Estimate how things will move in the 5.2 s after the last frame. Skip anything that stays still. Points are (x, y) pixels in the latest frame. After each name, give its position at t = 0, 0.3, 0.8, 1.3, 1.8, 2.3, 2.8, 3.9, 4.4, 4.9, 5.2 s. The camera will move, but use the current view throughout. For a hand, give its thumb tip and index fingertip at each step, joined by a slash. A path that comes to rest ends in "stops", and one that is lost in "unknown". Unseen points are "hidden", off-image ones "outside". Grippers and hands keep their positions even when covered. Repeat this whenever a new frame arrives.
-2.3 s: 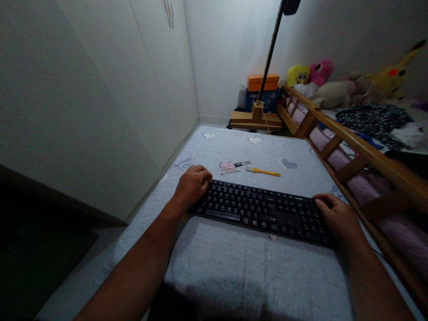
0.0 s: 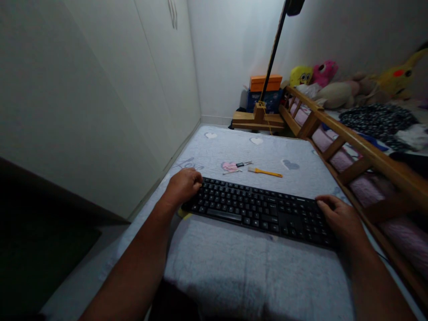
small yellow-orange cleaning pad: hidden hidden (213, 183) (206, 181) (195, 177) (201, 181) (198, 180) (197, 182) (201, 183) (197, 182) (198, 182)
left hand: (197, 183)/(200, 186) (193, 180)/(197, 183) (207, 184)/(213, 186) (200, 181)/(206, 184) (191, 175)/(197, 177) (198, 179)/(202, 180) (196, 178)/(199, 180) (193, 180)/(196, 183) (198, 183)/(202, 186) (193, 181)/(198, 183) (193, 180)/(198, 182)

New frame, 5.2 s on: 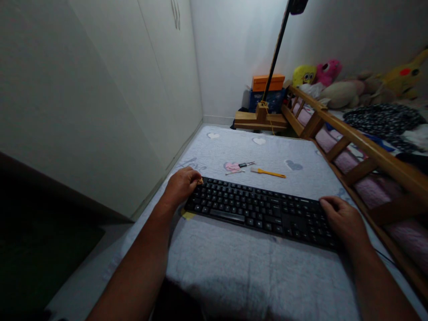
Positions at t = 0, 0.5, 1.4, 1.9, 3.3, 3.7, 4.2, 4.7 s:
small yellow-orange cleaning pad: (201, 182) (205, 185) (204, 184) (202, 182) (203, 184) (207, 183) (207, 183) (211, 188)
left hand: (196, 180)/(201, 182) (201, 184)/(206, 187) (200, 183)/(205, 185) (198, 182)/(203, 184) (200, 184)/(203, 186) (203, 182)/(208, 185) (203, 182)/(207, 184) (207, 188)/(212, 190)

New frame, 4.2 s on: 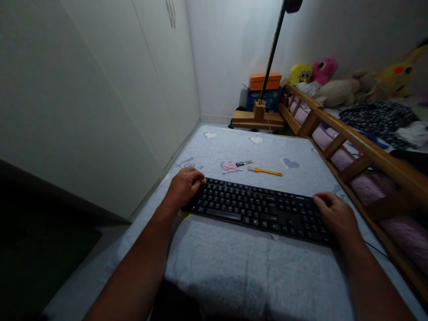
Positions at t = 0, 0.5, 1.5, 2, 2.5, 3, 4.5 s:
small yellow-orange cleaning pad: (203, 182) (208, 187) (208, 186) (208, 186) (208, 184) (209, 189) (205, 184)
left hand: (199, 181)/(204, 183) (203, 187)/(209, 189) (207, 185)/(208, 186) (206, 184)/(208, 187) (206, 182)/(207, 185) (208, 187)/(211, 191) (204, 183)/(205, 186)

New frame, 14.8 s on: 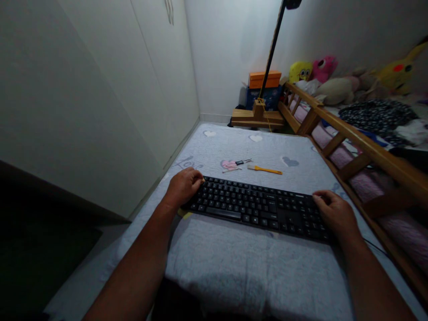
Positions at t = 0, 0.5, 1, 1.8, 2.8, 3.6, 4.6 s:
small yellow-orange cleaning pad: (203, 181) (204, 181) (203, 181) (205, 182) (201, 182) (193, 179) (220, 187)
left hand: (201, 180)/(202, 182) (201, 180)/(202, 182) (201, 180)/(202, 182) (205, 182)/(205, 184) (199, 180)/(201, 183) (190, 178)/(191, 180) (218, 187)/(219, 190)

